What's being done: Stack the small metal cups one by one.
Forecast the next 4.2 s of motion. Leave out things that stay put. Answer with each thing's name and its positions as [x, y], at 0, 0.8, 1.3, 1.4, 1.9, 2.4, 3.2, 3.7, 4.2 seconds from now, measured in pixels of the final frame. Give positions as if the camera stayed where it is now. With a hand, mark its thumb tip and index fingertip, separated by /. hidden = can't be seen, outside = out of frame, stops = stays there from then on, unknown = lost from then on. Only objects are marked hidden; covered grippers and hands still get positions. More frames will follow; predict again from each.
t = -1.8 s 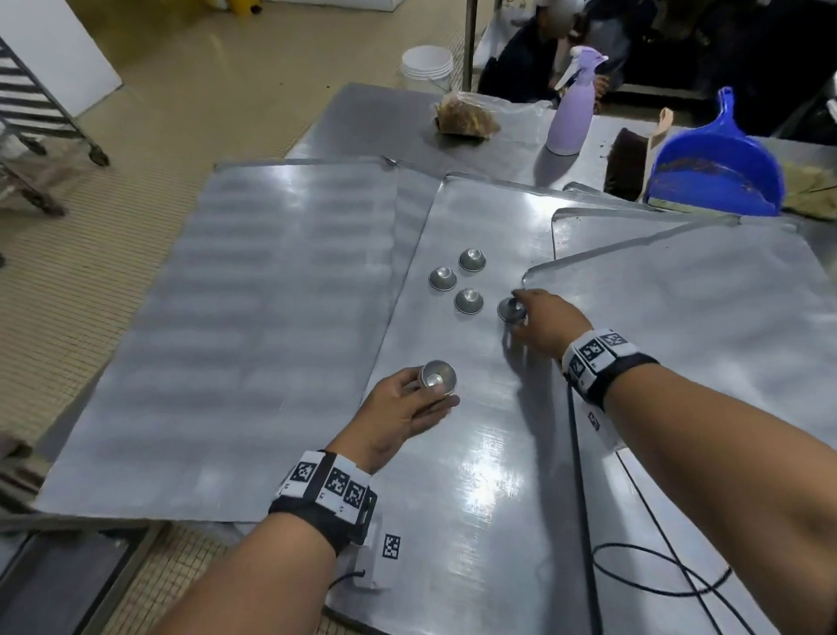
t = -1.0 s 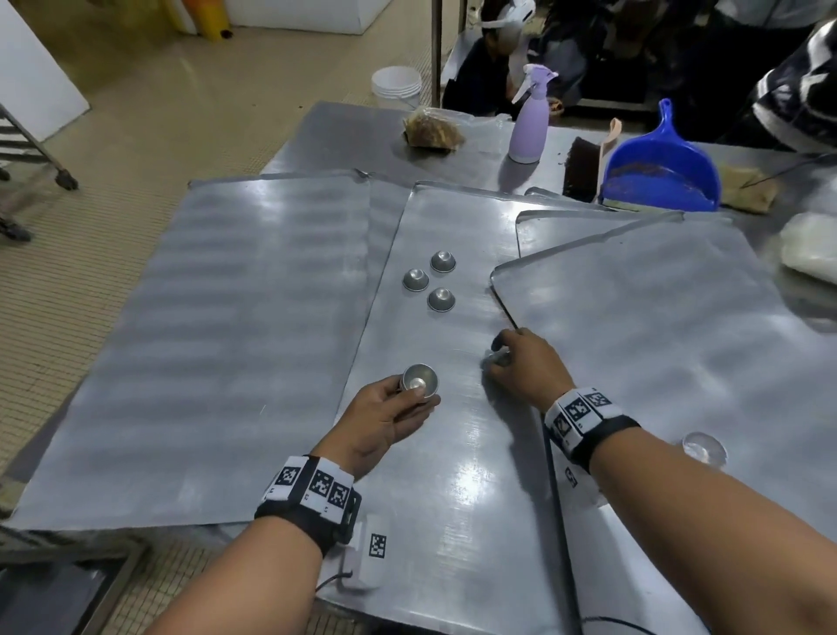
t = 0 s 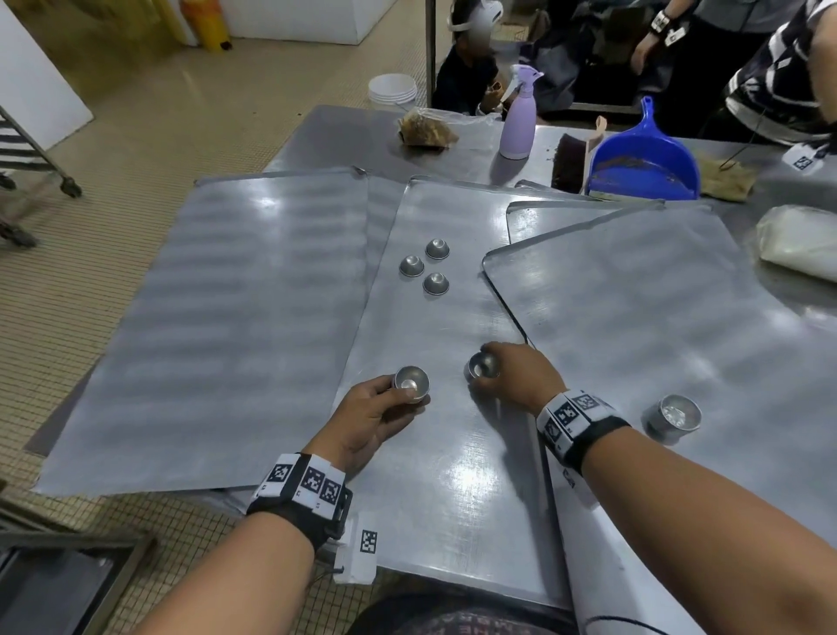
small metal cup: [411, 384] [392, 367] [374, 352] [374, 351] [390, 357] [410, 373] [415, 383] [379, 355] [357, 336]
small metal cup: [483, 367] [393, 364] [375, 349] [375, 348] [391, 355] [411, 370] hidden hidden hidden
small metal cup: [435, 284] [435, 284] [436, 284] [437, 285] [454, 327] [473, 366] [416, 379] [380, 352] [357, 334]
left hand: [413, 390]/[417, 383] [389, 360]/[394, 355] [380, 357]/[382, 346] [382, 359]/[382, 348] [397, 366]/[398, 357] [409, 372]/[416, 369] [411, 382]/[423, 377] [377, 351]/[384, 350] [353, 332]/[363, 330]
right hand: [472, 379]/[481, 358] [442, 323]/[447, 300] [440, 294]/[436, 274] [442, 292]/[439, 284] [448, 340]/[454, 315] [461, 374]/[466, 345] [401, 407]/[409, 353] [432, 295]/[437, 282] [417, 275]/[415, 265]

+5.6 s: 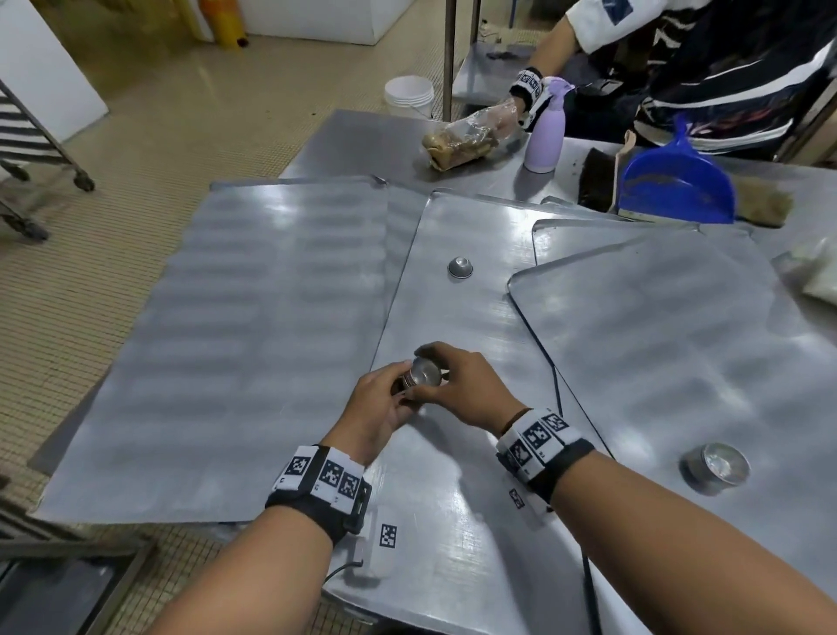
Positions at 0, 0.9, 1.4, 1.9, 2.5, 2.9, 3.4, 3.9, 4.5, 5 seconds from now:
small metal cup: [420, 378] [391, 342] [413, 355] [417, 381] [537, 411] [594, 439] [644, 501] [634, 499] [780, 533] outside
small metal cup: [424, 373] [394, 341] [416, 353] [420, 376] hidden hidden hidden hidden hidden hidden
small metal cup: [459, 267] [454, 273] [458, 333] [480, 374] [544, 406] hidden hidden hidden hidden hidden
stack of small metal cups: [718, 467] [718, 467] [718, 467] [718, 467] [718, 467] [718, 467] [717, 467] [730, 489] outside outside
left hand: [410, 366]/[425, 370] [386, 337]/[397, 340] [410, 347]/[419, 350] [413, 370]/[420, 374] [530, 392]/[543, 399] [581, 426]/[588, 425] [630, 491]/[637, 484] [662, 526]/[626, 485] [769, 563]/[770, 521] outside
right hand: [406, 393]/[416, 355] [458, 271]/[459, 264] [451, 337]/[462, 346] [468, 380]/[475, 369] [520, 418]/[539, 380] [639, 445]/[647, 401] [719, 483]/[721, 458] [722, 508]/[726, 479] [819, 596]/outside outside

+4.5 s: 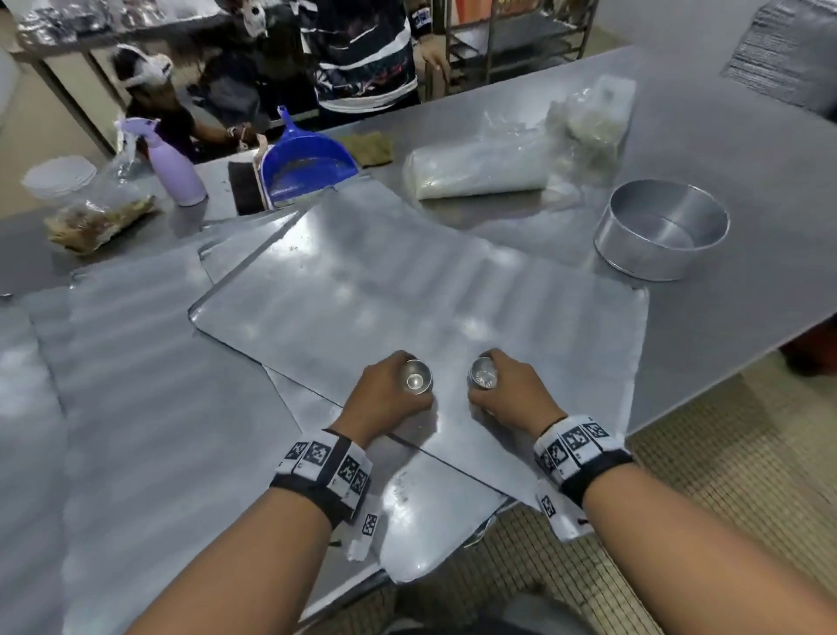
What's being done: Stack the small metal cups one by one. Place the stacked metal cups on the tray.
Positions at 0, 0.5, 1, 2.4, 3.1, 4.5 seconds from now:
small metal cup: [415, 377] [593, 371] [730, 361] [730, 287] [711, 296] [711, 296]
stack of small metal cups: [484, 373] [657, 378] [787, 365] [737, 284] stops
large flat metal tray: [425, 314] [425, 314] [425, 314] [425, 314] [425, 314] [453, 328]
left hand: [429, 398]/[421, 371] [614, 394]/[601, 365] [757, 384]/[741, 361] [751, 298]/[744, 284] [687, 300]/[654, 302] [473, 415]/[452, 422]
right hand: [469, 394]/[476, 365] [641, 396]/[649, 367] [778, 382]/[781, 354] [747, 301]/[736, 284] [727, 247]/[709, 243] [548, 271]/[532, 252]

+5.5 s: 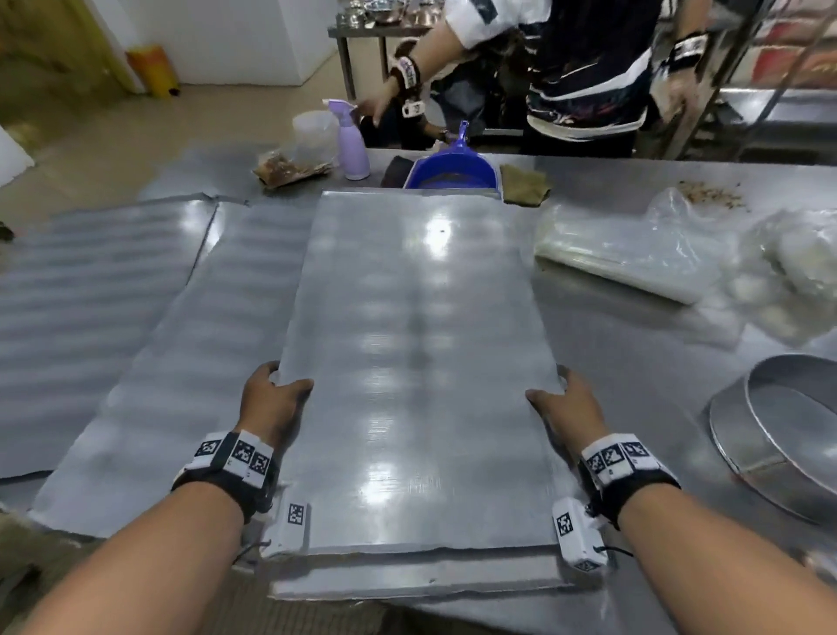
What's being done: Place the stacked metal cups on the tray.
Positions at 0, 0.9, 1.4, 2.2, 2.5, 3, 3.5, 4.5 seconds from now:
large flat metal tray: [418, 347] [412, 353] [406, 349] [445, 427] [454, 464] [433, 434] [405, 399] outside
large flat metal tray: [418, 572] [418, 572] [418, 572] [418, 572] [450, 587] [449, 576] [434, 580] outside
left hand: [311, 386]/[294, 368] [315, 402]/[291, 380] [311, 408]/[289, 388] [400, 615]/[377, 559] [404, 614]/[391, 601] [332, 533]/[296, 493] [301, 488]/[294, 472] outside
right hand: [526, 390]/[546, 373] [543, 407]/[553, 387] [539, 413]/[550, 389] [488, 605]/[497, 553] [499, 616]/[511, 595] [552, 494]/[575, 463] [539, 492]/[566, 461] [668, 628]/[672, 601]

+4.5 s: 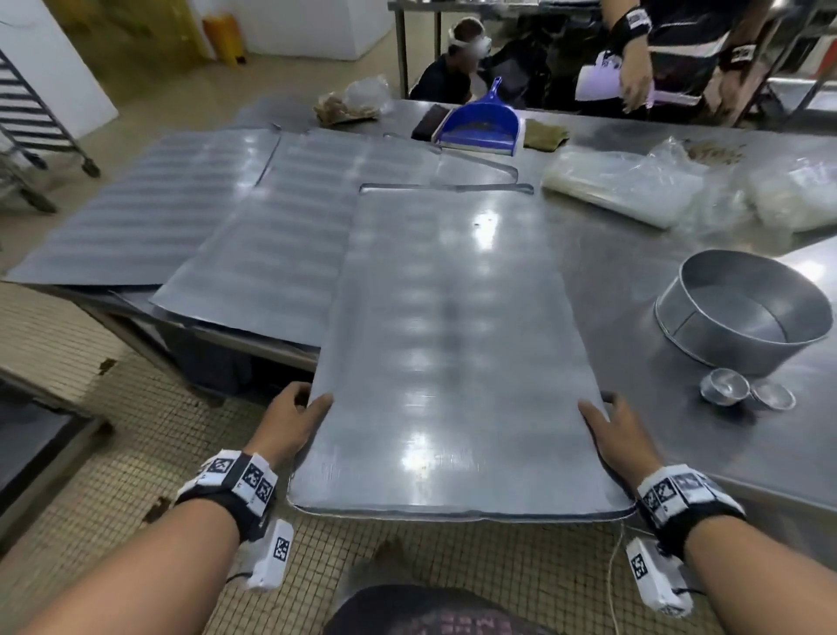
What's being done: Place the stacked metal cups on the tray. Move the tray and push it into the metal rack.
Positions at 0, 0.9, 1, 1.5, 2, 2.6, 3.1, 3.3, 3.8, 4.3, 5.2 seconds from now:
large flat metal tray: [452, 327] [462, 348] [462, 355] [467, 357] [293, 242] outside outside outside outside outside outside
large flat metal tray: [458, 516] [466, 570] [470, 580] [482, 575] [367, 470] outside outside outside outside outside outside
left hand: [333, 396]/[325, 392] [342, 410]/[329, 411] [342, 415]/[329, 416] [332, 413]/[328, 418] [142, 356]/[138, 363] outside outside outside outside outside outside
right hand: [581, 402]/[592, 398] [603, 418]/[604, 444] [605, 422]/[613, 458] [615, 411]/[622, 433] [457, 276]/[484, 286] outside/[48, 209] outside outside outside outside outside

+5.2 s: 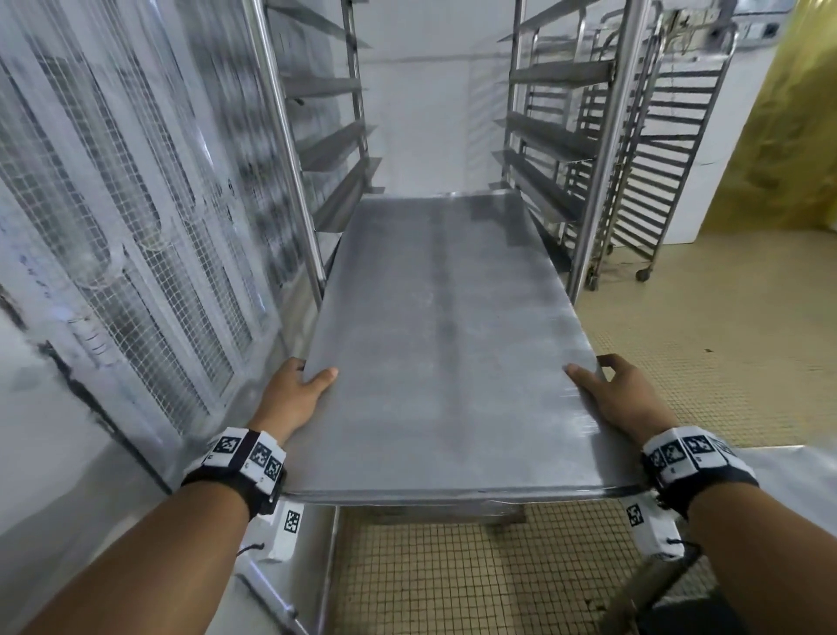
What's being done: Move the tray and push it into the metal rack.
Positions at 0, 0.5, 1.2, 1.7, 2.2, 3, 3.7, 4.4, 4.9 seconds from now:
large flat metal tray: [447, 321] [446, 275] [446, 264] [440, 266] [441, 265] [444, 221] [442, 203] [432, 214] hidden
large flat metal tray: [458, 499] [458, 417] [457, 370] hidden hidden hidden hidden hidden hidden
left hand: [336, 370]/[319, 369] [349, 313]/[330, 321] [349, 309]/[339, 307] [398, 347]/[380, 326] [421, 364]/[411, 351] [421, 296]/[412, 288] [422, 271]/[413, 269] [511, 320]/[508, 316] [822, 542]/[814, 534]
right hand: [568, 366]/[588, 368] [548, 310]/[566, 313] [550, 302]/[571, 308] [530, 335]/[538, 343] [482, 360]/[485, 349] [469, 291]/[474, 284] [463, 268]/[469, 265] [555, 351]/[557, 356] outside

